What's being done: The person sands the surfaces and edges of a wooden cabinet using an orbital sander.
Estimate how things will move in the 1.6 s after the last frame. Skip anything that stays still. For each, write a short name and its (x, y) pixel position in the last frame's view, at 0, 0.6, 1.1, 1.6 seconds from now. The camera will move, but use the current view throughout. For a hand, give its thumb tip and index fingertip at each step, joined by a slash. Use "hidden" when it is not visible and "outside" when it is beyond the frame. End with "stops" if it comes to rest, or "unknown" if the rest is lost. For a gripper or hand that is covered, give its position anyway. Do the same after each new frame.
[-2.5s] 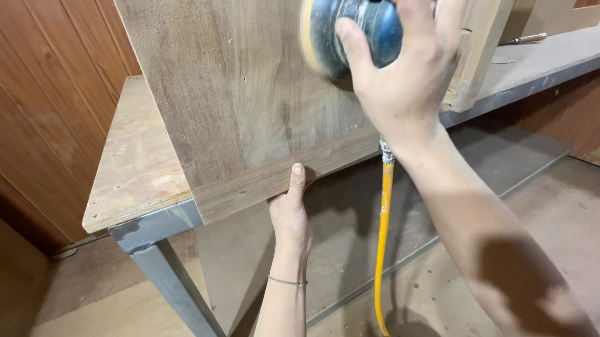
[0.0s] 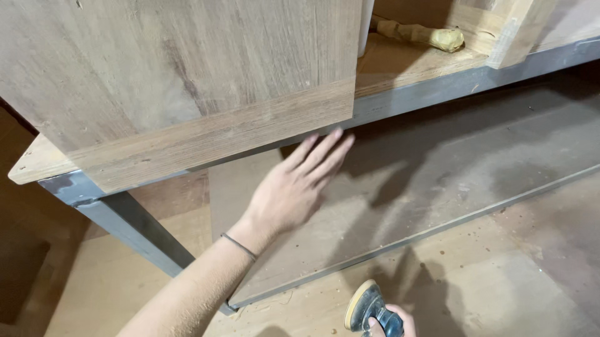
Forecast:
blue orbital sander with yellow air hose: (372, 312) (366, 307) (360, 303) (373, 313)
left hand: (322, 183)/(341, 138) (214, 105)/(180, 28) (262, 206)/(295, 173) (310, 307)/(316, 300)

